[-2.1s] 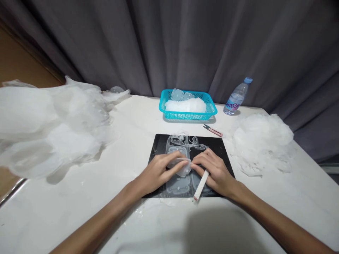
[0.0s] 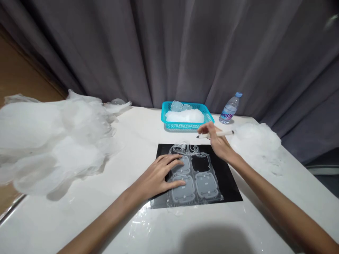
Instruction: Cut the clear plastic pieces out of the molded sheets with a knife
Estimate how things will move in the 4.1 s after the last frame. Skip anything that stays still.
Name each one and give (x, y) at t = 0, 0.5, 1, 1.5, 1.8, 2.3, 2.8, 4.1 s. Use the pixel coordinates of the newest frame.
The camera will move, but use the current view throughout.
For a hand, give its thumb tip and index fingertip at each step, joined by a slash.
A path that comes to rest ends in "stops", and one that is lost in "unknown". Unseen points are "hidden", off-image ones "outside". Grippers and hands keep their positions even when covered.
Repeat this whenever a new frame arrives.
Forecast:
white craft knife: (218, 134) (204, 184) (200, 191) (205, 186) (203, 190) (200, 190) (216, 157) (206, 174)
clear plastic piece: (181, 164) (181, 164) (181, 164) (181, 164) (181, 164) (181, 164) (188, 178) (183, 160)
left hand: (185, 185)/(185, 165) (184, 189)/(183, 169) (184, 190)/(182, 168) (185, 190)/(182, 167) (185, 190)/(181, 166) (182, 176)/(170, 170) (182, 173)/(172, 184) (184, 159)/(184, 160)
right hand: (208, 123)/(199, 134) (185, 180)/(184, 181) (184, 183)/(182, 185) (188, 181)/(187, 184) (187, 183)/(183, 184) (185, 177)/(178, 172) (201, 147)/(197, 149) (195, 162)/(193, 168)

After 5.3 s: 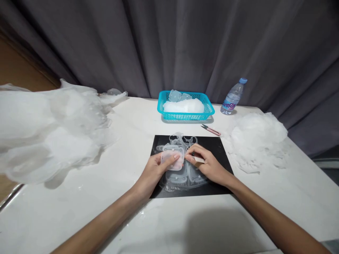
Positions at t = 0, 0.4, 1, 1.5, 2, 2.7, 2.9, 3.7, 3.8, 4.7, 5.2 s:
white craft knife: (198, 159) (208, 156) (181, 145) (184, 140) (192, 142) (185, 151) (181, 145) (199, 151) (197, 151) (232, 162) (222, 175)
clear molded plastic sheet: (184, 168) (187, 163) (188, 167) (188, 165) (188, 164) (188, 166) (189, 163) (187, 163) (187, 163) (181, 154) (181, 150)
clear plastic piece: (173, 158) (176, 165) (174, 174) (176, 166) (173, 164) (174, 164) (177, 165) (175, 156) (175, 154) hidden hidden
left hand: (182, 155)/(183, 158) (185, 161)/(183, 172) (178, 162)/(174, 179) (175, 166)/(174, 175) (174, 167)/(175, 165) (176, 163)/(179, 161) (180, 172)/(185, 170) (173, 154)/(176, 155) (174, 155)/(177, 153) (178, 173)/(180, 164) (186, 193)/(195, 169)
right hand: (187, 158)/(186, 160) (196, 151)/(194, 152) (172, 159)/(175, 162) (179, 140)/(181, 141) (179, 157)/(181, 158) (180, 157)/(181, 160) (191, 148)/(184, 148) (184, 156)/(185, 156) (186, 152)/(186, 153) (211, 146)/(206, 153) (201, 168)/(200, 169)

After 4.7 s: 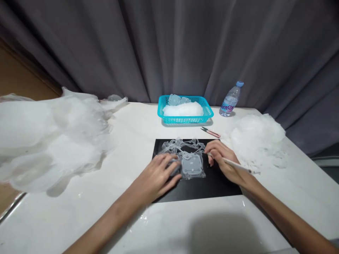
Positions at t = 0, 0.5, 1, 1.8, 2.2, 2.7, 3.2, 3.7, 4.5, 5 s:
white craft knife: (233, 164) (224, 176) (219, 181) (222, 181) (216, 187) (228, 167) (231, 169) (219, 175) (205, 178) (217, 171)
clear molded plastic sheet: (183, 157) (183, 153) (183, 153) (183, 153) (183, 153) (184, 152) (185, 147) stops
clear plastic piece: (192, 165) (192, 165) (192, 165) (192, 165) (192, 165) (197, 152) (190, 156) (191, 161) (193, 165) (194, 163)
left hand: (180, 176)/(182, 167) (189, 196)/(197, 171) (192, 197)/(196, 174) (192, 195)/(194, 174) (189, 193)/(195, 175) (188, 176)/(192, 168) (191, 150)/(187, 155) (197, 163)/(188, 157) (201, 165)/(191, 160) (200, 163)/(193, 159)
right hand: (212, 148)/(207, 155) (203, 170)/(201, 172) (199, 175)/(197, 176) (203, 176)/(199, 176) (197, 174)/(192, 169) (205, 157)/(200, 157) (214, 152)/(206, 160) (200, 166)/(201, 168) (204, 165)/(203, 166) (202, 163)/(200, 166)

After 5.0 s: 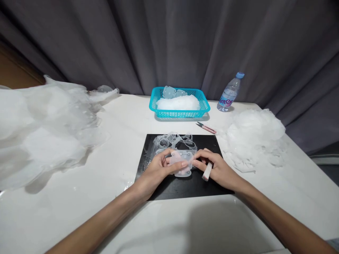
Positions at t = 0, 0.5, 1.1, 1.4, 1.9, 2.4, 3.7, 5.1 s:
white craft knife: (208, 171) (202, 175) (202, 164) (197, 157) (202, 151) (206, 165) (198, 168) (200, 180)
clear plastic piece: (181, 163) (181, 165) (182, 173) (183, 173) (180, 167) (180, 171) (180, 177) (178, 166)
left hand: (189, 163)/(183, 157) (191, 165)/(185, 160) (187, 164)/(184, 171) (188, 166)/(185, 174) (182, 160)/(178, 168) (191, 167)/(180, 167) (192, 176)/(186, 176) (186, 168)/(186, 169)
right hand: (192, 162)/(191, 165) (193, 164)/(194, 167) (190, 157)/(188, 158) (182, 160)/(186, 163) (191, 152)/(189, 154) (192, 166)/(188, 165) (191, 163)/(192, 169) (192, 166)/(186, 164)

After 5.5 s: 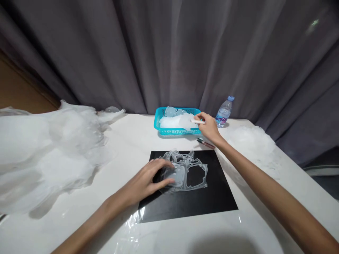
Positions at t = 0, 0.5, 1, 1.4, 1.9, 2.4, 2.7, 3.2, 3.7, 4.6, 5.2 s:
white craft knife: (198, 121) (214, 170) (212, 196) (212, 200) (211, 205) (212, 199) (215, 199) (214, 199) (218, 196) (208, 205) (220, 170)
clear plastic piece: (175, 175) (175, 175) (175, 175) (175, 175) (175, 175) (175, 175) (175, 175) (175, 175) (175, 175) (181, 174) (188, 165)
left hand: (175, 180)/(176, 169) (183, 212)/(190, 186) (181, 212)/(190, 192) (182, 210)/(189, 188) (185, 215)/(187, 192) (185, 218)/(187, 192) (184, 218)/(186, 192) (185, 217)/(186, 192) (184, 216)/(187, 192) (185, 184)/(175, 197) (182, 184)/(171, 196)
right hand: (197, 119)/(195, 122) (192, 164)/(190, 169) (191, 190)/(189, 192) (191, 191)/(188, 192) (193, 191)/(189, 193) (192, 193)/(188, 193) (196, 190)/(191, 192) (194, 193)/(190, 193) (198, 191)/(194, 192) (189, 187)/(184, 184) (200, 161)/(198, 163)

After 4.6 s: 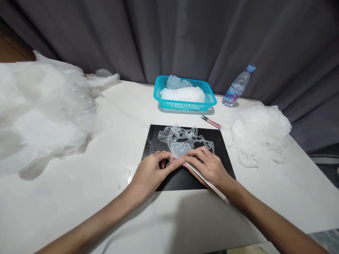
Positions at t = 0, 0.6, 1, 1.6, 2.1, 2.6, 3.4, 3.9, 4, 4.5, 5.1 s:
white craft knife: (207, 182) (224, 150) (212, 178) (210, 173) (211, 173) (206, 168) (188, 151) (192, 151) (190, 154) (197, 146) (195, 162)
clear molded plastic sheet: (184, 139) (183, 141) (185, 139) (181, 137) (181, 137) (181, 139) (177, 141) (180, 141) (181, 142) (183, 147) (178, 139)
clear plastic piece: (180, 150) (188, 142) (177, 152) (180, 151) (176, 152) (176, 160) (175, 168) (175, 168) (176, 168) (174, 164) (172, 166)
left hand: (183, 160)/(171, 172) (180, 160)/(166, 171) (181, 149)/(184, 158) (178, 150)/(186, 149) (183, 155)/(184, 152) (187, 161)/(185, 161) (178, 159)/(179, 166) (178, 162)/(175, 169) (177, 166)/(181, 170) (175, 163)/(172, 167) (180, 161)/(177, 162)
right hand: (187, 164)/(182, 160) (202, 138)/(199, 140) (187, 169)/(179, 159) (192, 154)/(189, 155) (189, 160)/(188, 160) (195, 154)/(194, 156) (175, 154)/(178, 154) (180, 157)/(181, 160) (184, 153)/(182, 157) (185, 143)/(184, 139) (181, 157)/(180, 163)

